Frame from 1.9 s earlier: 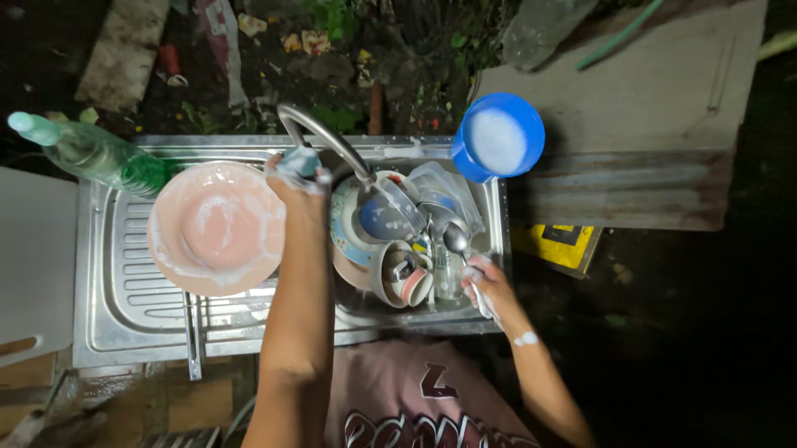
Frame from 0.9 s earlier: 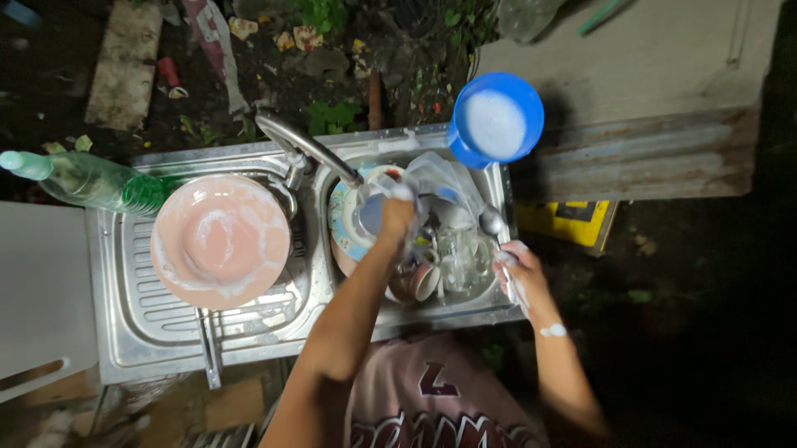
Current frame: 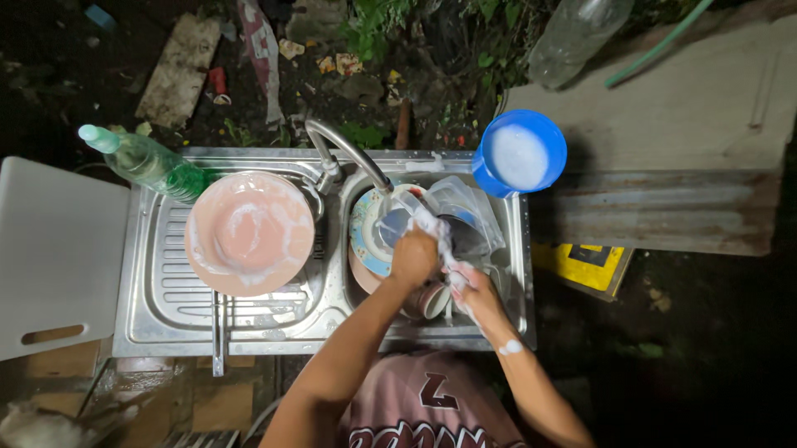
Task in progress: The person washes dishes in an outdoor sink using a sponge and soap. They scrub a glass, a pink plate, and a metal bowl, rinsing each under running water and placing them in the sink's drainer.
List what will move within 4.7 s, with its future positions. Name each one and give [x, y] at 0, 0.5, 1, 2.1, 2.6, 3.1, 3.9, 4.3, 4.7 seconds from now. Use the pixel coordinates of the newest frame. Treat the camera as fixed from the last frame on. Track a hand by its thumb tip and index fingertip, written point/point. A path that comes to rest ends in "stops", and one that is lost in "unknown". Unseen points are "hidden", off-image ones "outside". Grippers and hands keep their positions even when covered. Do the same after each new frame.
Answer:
blue-green soapy sponge: [430, 225] [430, 231] [419, 216] [406, 228] [415, 235] [420, 242] [308, 308] [355, 301] [460, 232]
metal spoon: [451, 261] [444, 266] [437, 265] [434, 265] [435, 262] [424, 268] [292, 312] stops
left hand: [434, 248]/[428, 245] [439, 236]/[433, 241] [420, 220]/[413, 217] [419, 222]/[418, 216] [421, 239]/[424, 230] [425, 228]/[425, 228] [322, 321]/[305, 319] [365, 327]/[347, 289] [421, 272]/[409, 241]
right hand: [452, 280]/[444, 266] [454, 279]/[440, 273] [446, 281]/[435, 278] [455, 278]/[454, 291] [457, 289]/[454, 276] [441, 272]/[443, 295] [457, 273]/[452, 271] [439, 281]/[433, 270] [460, 224]/[460, 206]

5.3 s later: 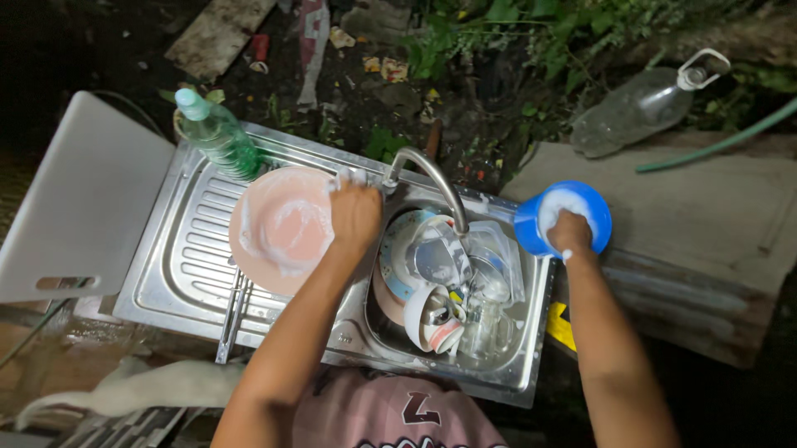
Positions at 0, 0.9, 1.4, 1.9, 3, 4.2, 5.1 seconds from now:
blue-green soapy sponge: [502, 262] [491, 264] [417, 272] [395, 284] [489, 270] [507, 274] [461, 236]
small metal bowl: [437, 311] [464, 305] [478, 302] [493, 286] [542, 275] [506, 285] [484, 255]
left hand: [375, 197]/[373, 199] [450, 297]/[455, 243] [429, 280]/[417, 262] [398, 274]/[403, 272] [485, 288]/[476, 278] [512, 302]/[517, 268] [475, 260]/[468, 241]
right hand: [553, 228]/[559, 211] [488, 277]/[494, 271] [456, 317]/[459, 292] [484, 296]/[478, 280] [519, 261]/[497, 253] [475, 281]/[470, 280] [508, 237]/[479, 224]

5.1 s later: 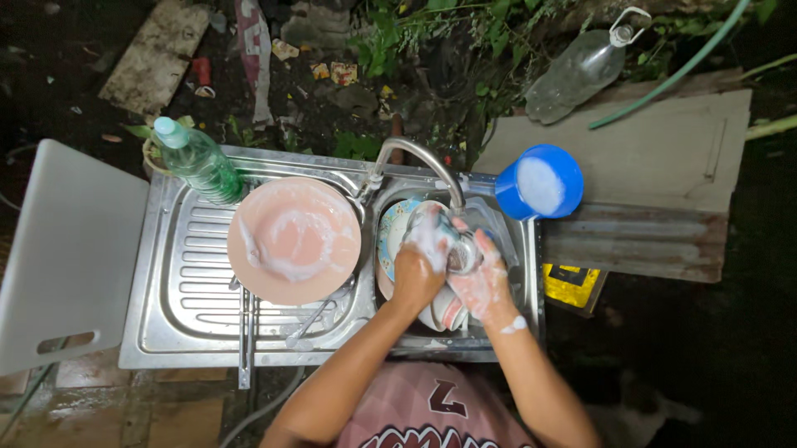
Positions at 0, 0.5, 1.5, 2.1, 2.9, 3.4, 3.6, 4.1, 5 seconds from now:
blue-green soapy sponge: [436, 236] [468, 263] [450, 247] [503, 279] [494, 260] [502, 263] [492, 256] [495, 258] [457, 245]
small metal bowl: [461, 254] [474, 258] [483, 248] [488, 256] [495, 253] [509, 246] [497, 255] [503, 259] [493, 262]
left hand: [454, 258]/[444, 240] [470, 273]/[472, 249] [460, 242]/[465, 243] [490, 299]/[514, 272] [501, 272]/[502, 258] [497, 294]/[508, 279] [496, 275]/[502, 260] [504, 280]/[512, 260] [474, 261]/[456, 262]
right hand: [480, 230]/[450, 222] [488, 238]/[458, 237] [512, 248]/[498, 242] [509, 230]/[479, 229] [520, 238]/[485, 223] [536, 226]/[507, 226] [522, 228]/[498, 236] [528, 235]/[510, 234] [515, 234]/[482, 227]

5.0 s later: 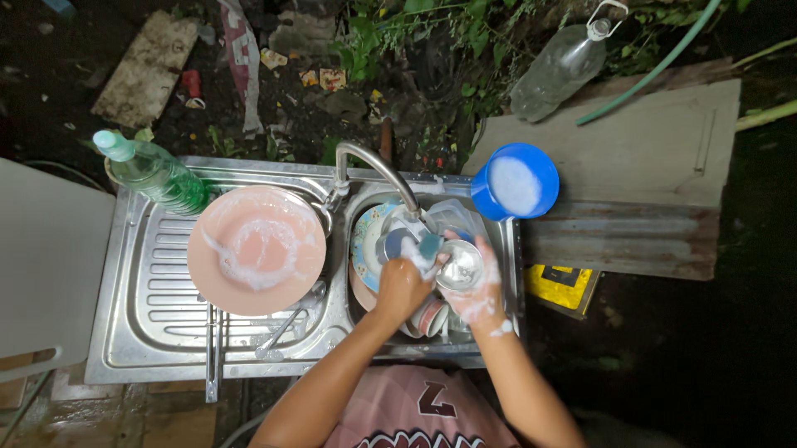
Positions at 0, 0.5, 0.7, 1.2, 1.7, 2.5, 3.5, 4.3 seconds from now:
blue-green soapy sponge: [426, 248] [424, 252] [451, 270] [447, 261] [452, 268] [442, 253] [369, 284] [238, 372]
small metal bowl: [460, 265] [456, 258] [462, 263] [456, 269] [457, 270] [450, 265] [400, 284] [314, 316]
left hand: [442, 263]/[425, 266] [436, 255]/[415, 235] [452, 289]/[443, 258] [442, 287]/[433, 274] [443, 289]/[437, 271] [438, 274]/[433, 268] [378, 294]/[383, 281] [258, 379]/[258, 355]
right hand: [481, 234]/[447, 229] [480, 239]/[455, 227] [477, 247]/[458, 240] [464, 242]/[443, 245] [462, 244]/[438, 247] [457, 242]/[437, 245] [395, 242]/[390, 252] [285, 291]/[285, 305]

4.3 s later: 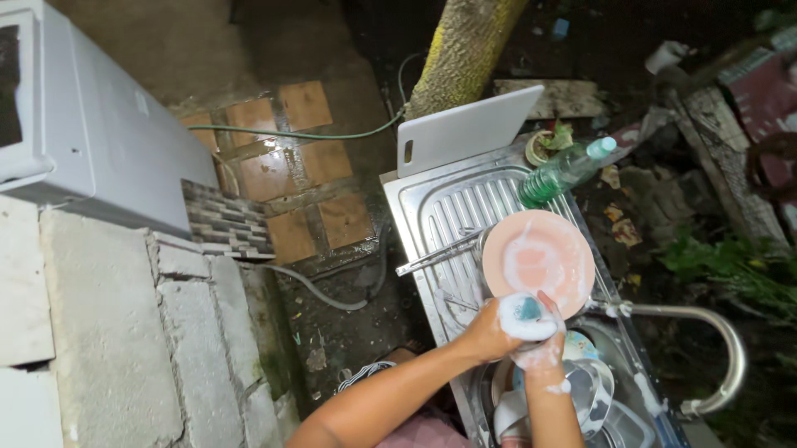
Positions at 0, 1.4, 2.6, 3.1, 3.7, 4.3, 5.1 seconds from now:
blue-green soapy sponge: [528, 310] [525, 289] [562, 254] [562, 240] [552, 258] [564, 263] [550, 296]
small metal bowl: [536, 331] [553, 306] [580, 277] [582, 267] [578, 270] [585, 282] [557, 322]
left hand: [545, 335]/[542, 318] [544, 305]/[534, 281] [554, 267]/[545, 259] [575, 250]/[574, 250] [565, 258]/[563, 256] [572, 269]/[576, 262] [549, 314]/[534, 300]
right hand: [544, 296]/[534, 302] [558, 309]/[545, 286] [546, 291]/[581, 254] [557, 270]/[585, 253] [559, 273]/[579, 258] [566, 277]/[571, 273] [571, 354]/[563, 346]

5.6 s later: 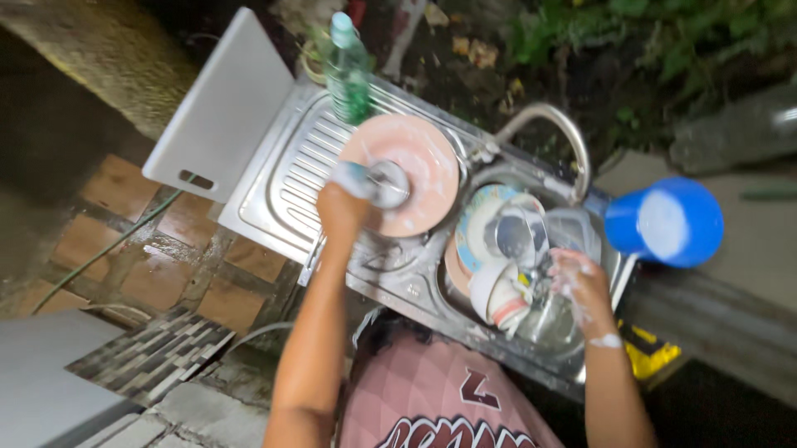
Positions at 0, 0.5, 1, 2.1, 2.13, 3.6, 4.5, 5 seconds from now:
blue-green soapy sponge: [355, 178] [335, 245] [319, 225] [395, 238] [396, 237] [548, 256] [547, 224] [560, 246]
small metal bowl: [387, 184] [357, 253] [351, 217] stops
shallow round metal dish: [518, 235] [518, 235] [518, 235] [516, 230] [519, 231] [531, 231] [540, 241] [551, 227]
left hand: [364, 188]/[352, 190] [350, 245]/[333, 247] [336, 229]/[318, 213] [400, 250]/[391, 239] [404, 248]/[395, 236] [533, 269]/[533, 253] [527, 233]/[524, 227] [537, 256]/[530, 248]
right hand: [558, 261]/[553, 256] [574, 286]/[569, 280] [539, 299]/[541, 290] [540, 228]/[549, 224] [546, 230]/[555, 225] [580, 241]/[541, 229] [587, 226]/[548, 212] [601, 219]/[561, 206]

